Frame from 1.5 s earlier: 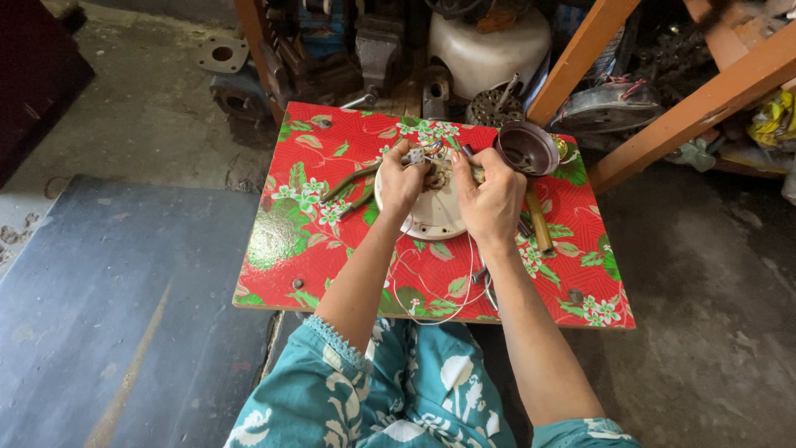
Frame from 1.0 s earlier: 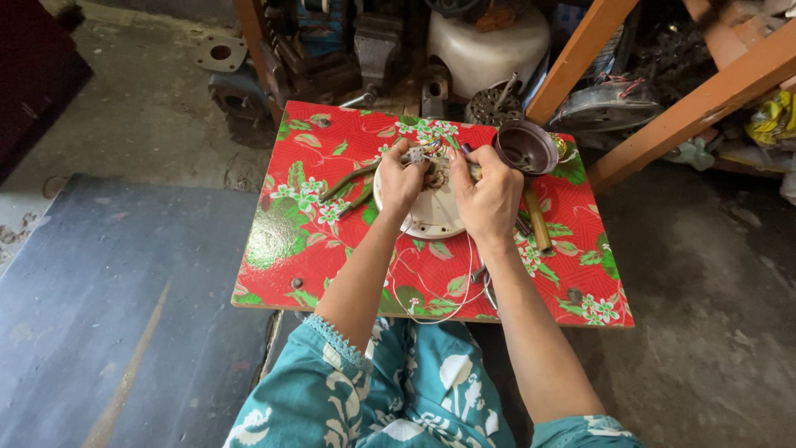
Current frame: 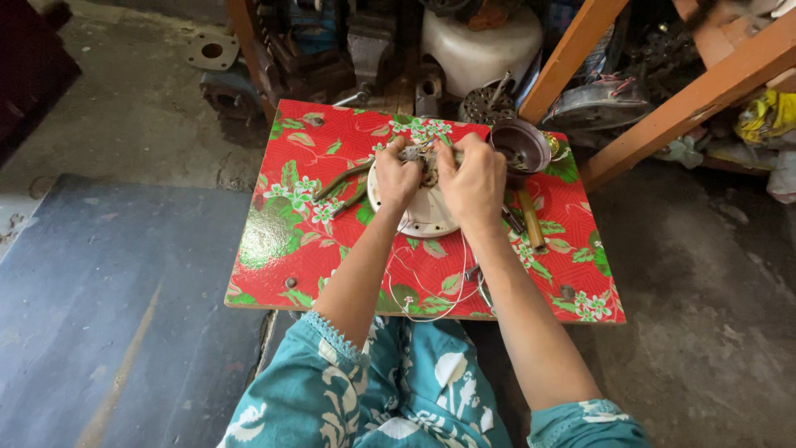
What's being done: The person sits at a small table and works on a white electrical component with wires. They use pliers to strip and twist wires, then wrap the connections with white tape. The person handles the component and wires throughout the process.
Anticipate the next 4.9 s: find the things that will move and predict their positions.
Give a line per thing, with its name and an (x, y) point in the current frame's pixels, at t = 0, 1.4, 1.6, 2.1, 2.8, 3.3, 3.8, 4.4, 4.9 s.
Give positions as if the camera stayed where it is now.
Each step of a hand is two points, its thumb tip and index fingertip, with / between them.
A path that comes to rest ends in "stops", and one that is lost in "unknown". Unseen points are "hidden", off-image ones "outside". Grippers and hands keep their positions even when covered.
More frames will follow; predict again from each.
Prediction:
screwdriver with olive-yellow handle: (455, 157) (470, 159) (466, 157) (457, 162) (448, 165) (448, 163) (450, 163) (440, 165) (441, 164)
right hand: (437, 140)/(452, 153) (450, 156)/(456, 159) (446, 150)/(459, 151) (438, 155)/(446, 154) (425, 162)/(452, 157) (442, 171)/(450, 161) (441, 158)/(449, 159) (437, 168)/(442, 166) (439, 166)/(449, 167)

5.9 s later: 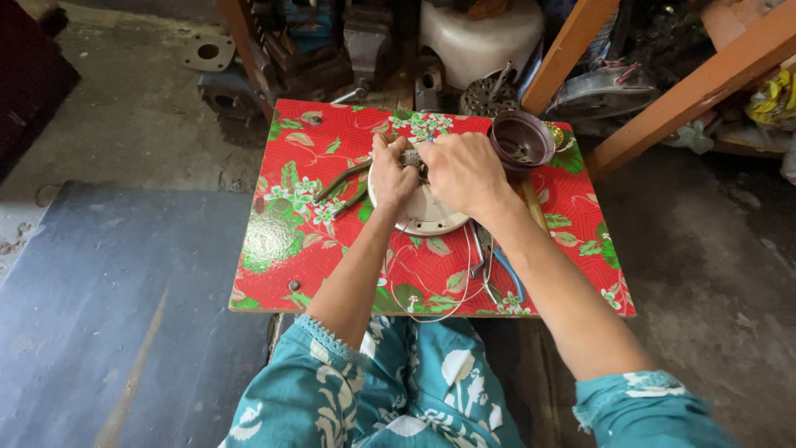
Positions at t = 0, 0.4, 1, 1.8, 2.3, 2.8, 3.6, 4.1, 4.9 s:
right hand: (432, 164)/(434, 163) (430, 157)/(452, 166) (437, 168)/(437, 168) (438, 158)/(455, 163) (439, 165)/(440, 161) (442, 176)/(446, 171) (435, 166)/(436, 163) (432, 164)/(443, 172) (418, 163)/(427, 139)

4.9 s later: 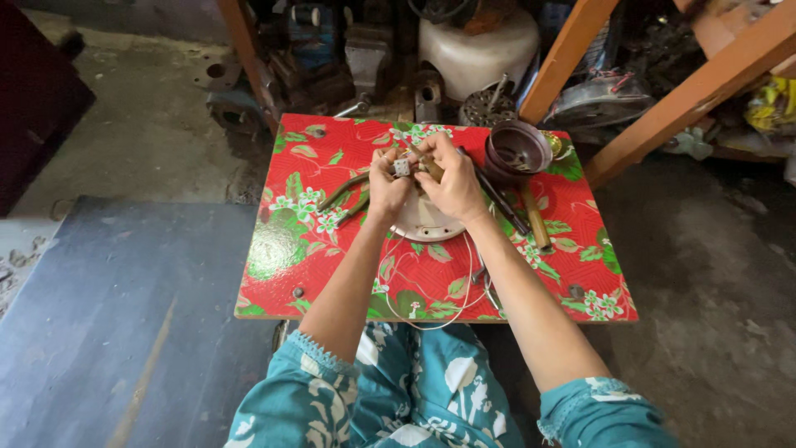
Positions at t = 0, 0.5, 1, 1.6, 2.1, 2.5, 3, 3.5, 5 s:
screwdriver with olive-yellow handle: (427, 163) (414, 143) (453, 117) (425, 162) (426, 153) (440, 160) (456, 171) (450, 174) (424, 178)
right hand: (416, 172)/(424, 148) (416, 166)/(424, 146) (429, 141)/(444, 136) (421, 170)/(425, 151) (424, 165)/(431, 146) (442, 174)/(447, 151) (445, 173)/(461, 167) (434, 174)/(453, 168) (430, 184)/(435, 178)

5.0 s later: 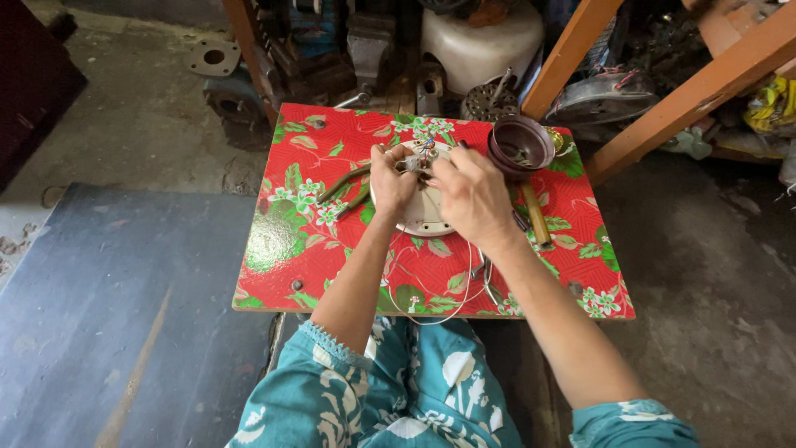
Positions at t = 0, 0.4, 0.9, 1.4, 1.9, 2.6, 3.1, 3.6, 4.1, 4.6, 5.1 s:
screwdriver with olive-yellow handle: (432, 173) (451, 176) (445, 175) (448, 178) (434, 177) (467, 166) (462, 169) (444, 169) (455, 161) (448, 170) (440, 172)
right hand: (437, 179)/(443, 173) (442, 175)/(452, 169) (435, 173)/(454, 172) (434, 177)/(458, 167) (446, 185)/(446, 181) (450, 161)/(465, 160) (444, 163)/(460, 165) (441, 175)/(446, 165) (436, 160)/(461, 155) (437, 172)/(451, 167) (447, 180)/(449, 172)

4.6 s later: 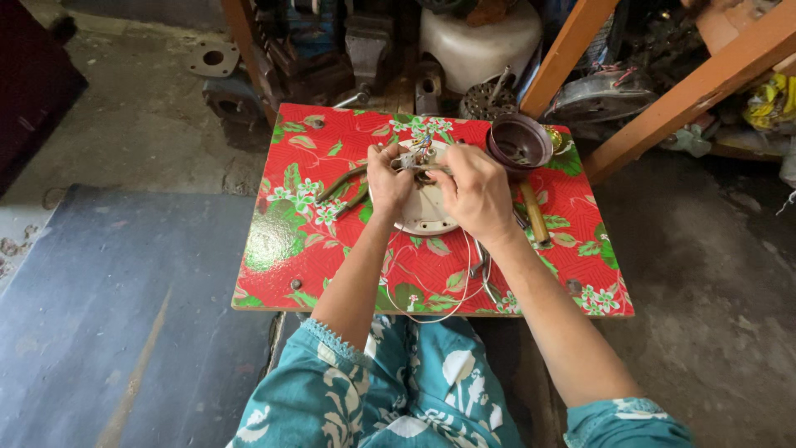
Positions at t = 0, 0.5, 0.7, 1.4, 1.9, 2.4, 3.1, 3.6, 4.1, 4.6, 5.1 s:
screwdriver with olive-yellow handle: (443, 168) (436, 170) (443, 166) (426, 170) (445, 169) (429, 171) (444, 170) (446, 172) (434, 177) (438, 171) (428, 174)
right hand: (432, 171)/(446, 166) (442, 178)/(444, 170) (425, 173)/(444, 149) (431, 175)/(437, 169) (428, 163)/(452, 166) (433, 177)/(438, 172) (438, 175)/(447, 168) (433, 170)/(454, 171) (428, 185)/(436, 174) (429, 172)/(445, 171) (432, 187)/(439, 183)

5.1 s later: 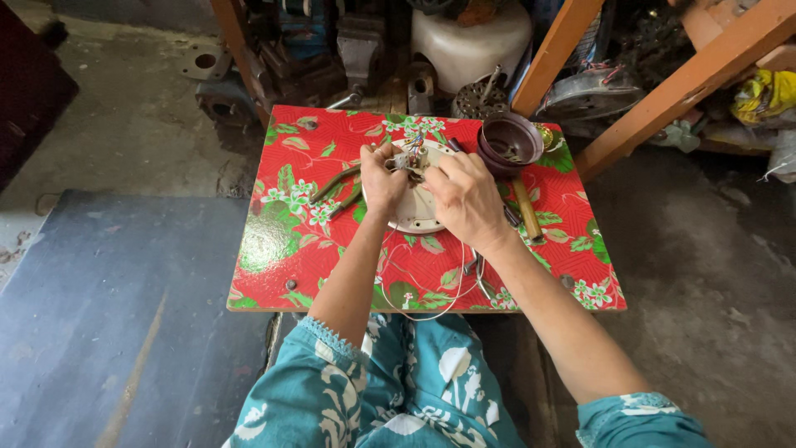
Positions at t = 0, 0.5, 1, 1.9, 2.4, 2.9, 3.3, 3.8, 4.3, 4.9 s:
screwdriver with olive-yellow handle: (422, 173) (485, 178) (452, 127) (439, 134) (436, 140) (438, 139) (437, 139) stops
left hand: (405, 168)/(400, 158) (407, 162)/(399, 158) (404, 166)/(401, 154) (408, 163)/(401, 153) (411, 165)/(391, 151) (409, 161)/(397, 152) (405, 151)/(399, 146) stops
right hand: (426, 186)/(432, 182) (467, 175)/(468, 157) (436, 134)/(433, 138) (411, 149)/(422, 153) (415, 150)/(420, 149) stops

